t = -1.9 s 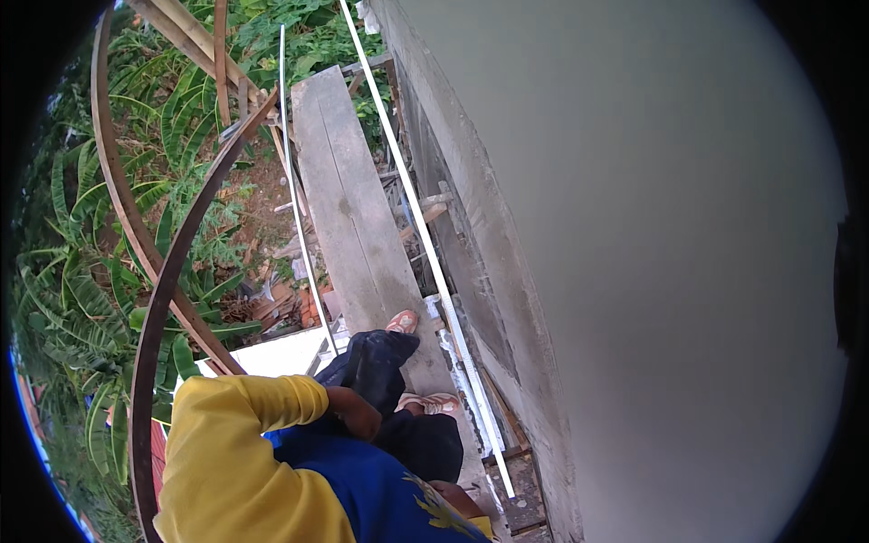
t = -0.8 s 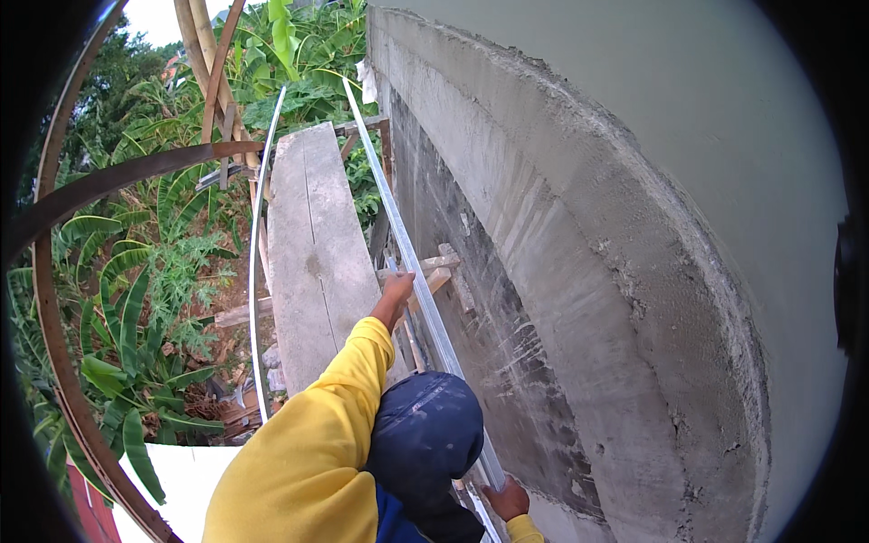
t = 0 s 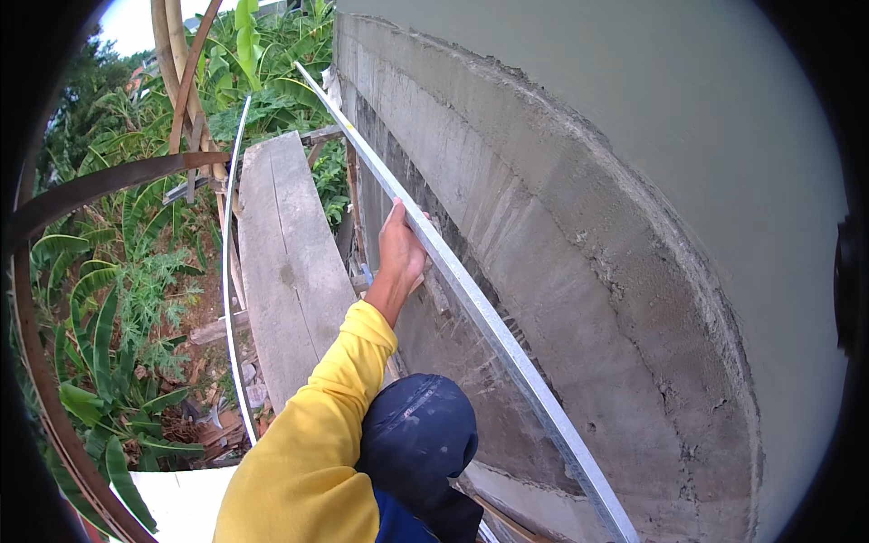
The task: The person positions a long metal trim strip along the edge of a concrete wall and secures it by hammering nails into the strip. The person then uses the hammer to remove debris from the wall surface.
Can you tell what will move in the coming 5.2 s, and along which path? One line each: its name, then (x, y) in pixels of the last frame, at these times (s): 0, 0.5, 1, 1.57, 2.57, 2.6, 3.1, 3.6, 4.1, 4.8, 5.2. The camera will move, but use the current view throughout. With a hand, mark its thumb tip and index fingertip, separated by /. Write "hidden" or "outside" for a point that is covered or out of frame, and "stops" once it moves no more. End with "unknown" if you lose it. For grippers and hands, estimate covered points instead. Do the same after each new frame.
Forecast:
long silver metal trim strip: (451, 267) (608, 347) (702, 312) (677, 281) (659, 262) (647, 241) (611, 158) (642, 222) (719, 365) (713, 415) (690, 380)
left hand: (394, 196)/(409, 199) (435, 76)/(426, 60) (456, 43)/(449, 27) (446, 37)/(448, 31) (431, 16)/(434, 13) (432, 15)/(433, 12) (454, 42)/(438, 31) (496, 56)/(486, 39) (740, 393)/(758, 387) (717, 331)/(734, 319) (708, 310)/(722, 296)
right hand: outside/(645, 541) (689, 504)/(737, 496) unknown

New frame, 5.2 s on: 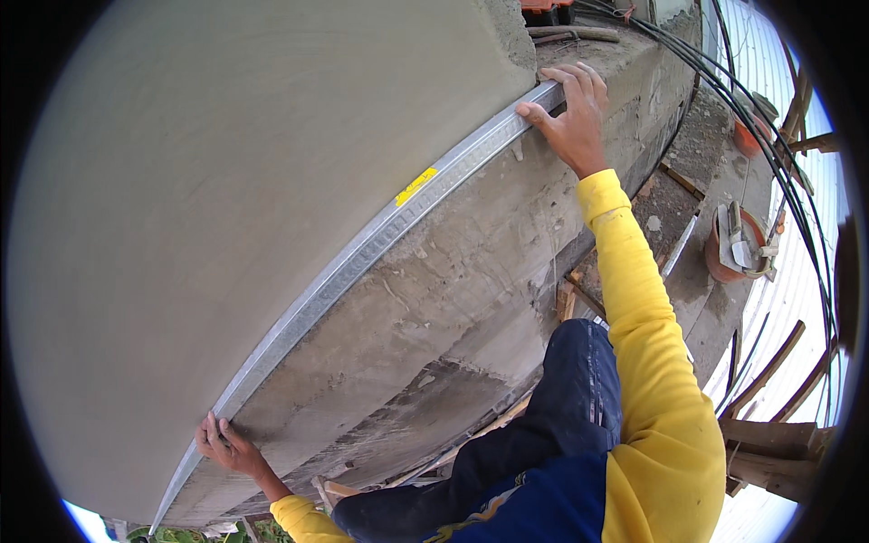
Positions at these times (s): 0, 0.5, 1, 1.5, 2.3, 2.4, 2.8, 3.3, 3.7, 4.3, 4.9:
long silver metal trim strip: (319, 296) (305, 316) (320, 298) (335, 280) (332, 283) (333, 282) (330, 287) (323, 291) (332, 284) (353, 265) (349, 262)
single small nail: hidden hidden hidden hidden hidden hidden hidden (520, 168) (454, 201) (445, 210) (436, 219)
left hand: (220, 422)/(208, 414) (220, 427)/(206, 420) (427, 219)/(432, 185) (426, 199)/(436, 173) (436, 206)/(428, 177) (437, 207)/(427, 178) (436, 204)/(426, 177) (427, 199)/(436, 182) (440, 204)/(449, 188) (440, 201)/(457, 189) (433, 201)/(448, 187)
right hand: (515, 108)/(546, 74) (500, 126)/(542, 80) (490, 129)/(536, 80) (589, 45)/(590, 46) (578, 51)/(580, 49) (578, 49)/(579, 49) (582, 51)/(582, 49) (505, 166)/(509, 155) (465, 211)/(470, 202) (578, 35)/(579, 32) (685, 365)/(695, 361)

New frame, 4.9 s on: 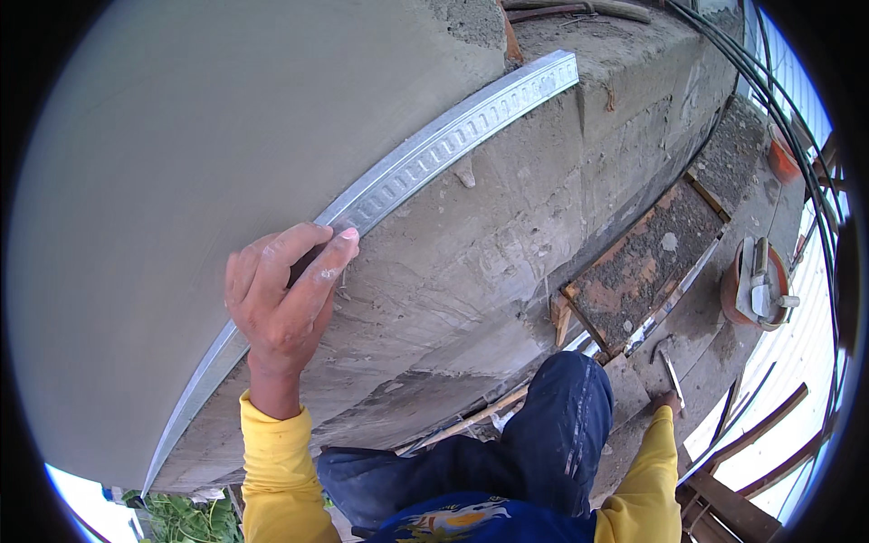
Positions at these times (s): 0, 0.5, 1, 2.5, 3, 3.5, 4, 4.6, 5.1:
long silver metal trim strip: (231, 343) (240, 347) (245, 335) (247, 334) (250, 329) (252, 324) (254, 324) (256, 329) (227, 367)
steel claw hammer: (669, 371) (676, 363) (734, 402) (481, 110) (531, 247) (471, 287) (518, 358) (536, 372) (510, 386)
single small nail: (344, 276) hidden hidden (380, 229) (382, 228) (384, 227) (382, 225) (379, 232) hidden
left hand: (348, 246)/(357, 234) (351, 225)/(361, 222) (368, 216)/(375, 206) (372, 217)/(373, 209) (375, 211)/(380, 206) (380, 205)/(381, 205) (380, 206)/(378, 210) (383, 210)/(383, 212) (404, 206)/(399, 212)
right hand: (684, 399)/(695, 396) (675, 375)/(682, 372) (665, 332)/(663, 317) (407, 191)/(443, 138) (455, 271)/(467, 293) (451, 302)/(471, 335) (463, 311)/(473, 339) (483, 300)/(491, 332) (501, 284)/(506, 315)

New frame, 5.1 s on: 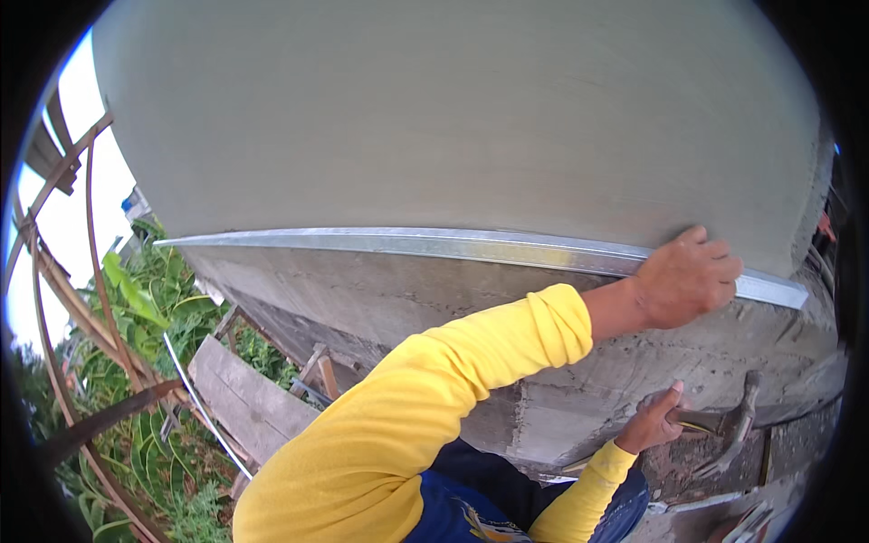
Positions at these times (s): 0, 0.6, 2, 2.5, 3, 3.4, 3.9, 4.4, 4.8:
long silver metal trim strip: (462, 246) (553, 255) (586, 260) (584, 258) (585, 254) (578, 259) (579, 260) (600, 262) (606, 260)
steel claw hammer: (716, 424) (703, 402) (665, 494) (667, 486) (697, 345) (700, 367) (701, 464) hidden (808, 261)
left hand: (708, 294)/(703, 294) (703, 285)/(703, 284) (702, 275)/(736, 254) (703, 273)/(735, 252) (704, 271)/(734, 253) (706, 271)/(735, 250) (702, 265)/(730, 246) (694, 259)/(721, 248) (690, 263)/(719, 253)
right hand: (673, 382)/(657, 402) (666, 368)/(653, 388) (669, 397)/(654, 413) (671, 400)/(651, 412) (675, 382)/(657, 401) (675, 375)/(659, 397) (687, 400)/(669, 421) (810, 364)/(799, 381) (815, 288)/(818, 287)

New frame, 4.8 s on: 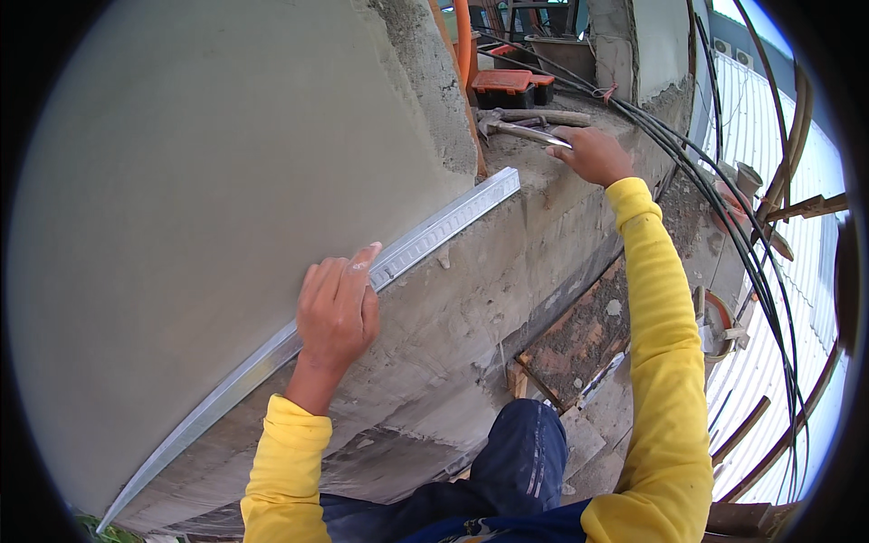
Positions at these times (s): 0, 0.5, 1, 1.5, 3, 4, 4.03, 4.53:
steel claw hammer: (523, 133) (531, 151) stops
left hand: (358, 277)/(375, 246) (364, 281)/(377, 244) (361, 280)/(377, 247) (371, 273)/(380, 242) (383, 272)/(375, 281) (381, 275)/(380, 276) (382, 276)/(380, 276) (377, 272)/(372, 269)
right hand: (552, 143)/(560, 136) (550, 135)/(539, 132) (560, 134)/(556, 128) (577, 107)/(580, 105) (548, 125)/(541, 125) (560, 130)/(558, 126) (560, 132)/(558, 127) (497, 145)/(493, 139)

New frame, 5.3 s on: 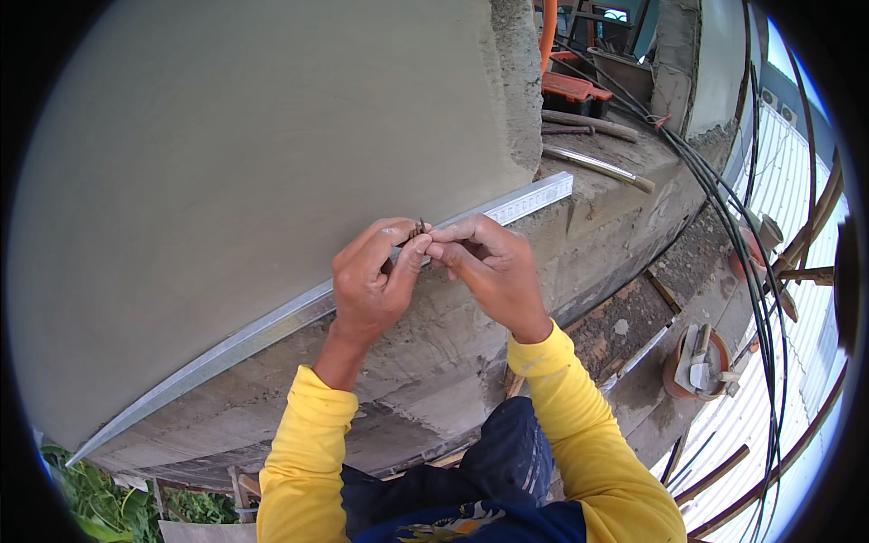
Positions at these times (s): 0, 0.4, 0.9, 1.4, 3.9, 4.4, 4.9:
long silver metal trim strip: (299, 311) (299, 312) (300, 310) (313, 306) (114, 413) (122, 402) (105, 413)
small bunch of dark nails: (421, 228) (415, 223) (399, 220) (402, 241) (96, 437) stops
left hand: (420, 238)/(414, 237) (418, 234)/(416, 232) (406, 228)/(406, 229) (406, 241)/(407, 249) (98, 438)/(101, 433) (95, 434)/(98, 435) (103, 437)/(102, 435)
right hand: (437, 249)/(432, 239) (431, 242)/(429, 231) (544, 180)/(539, 160) (592, 161)/(608, 160) unknown

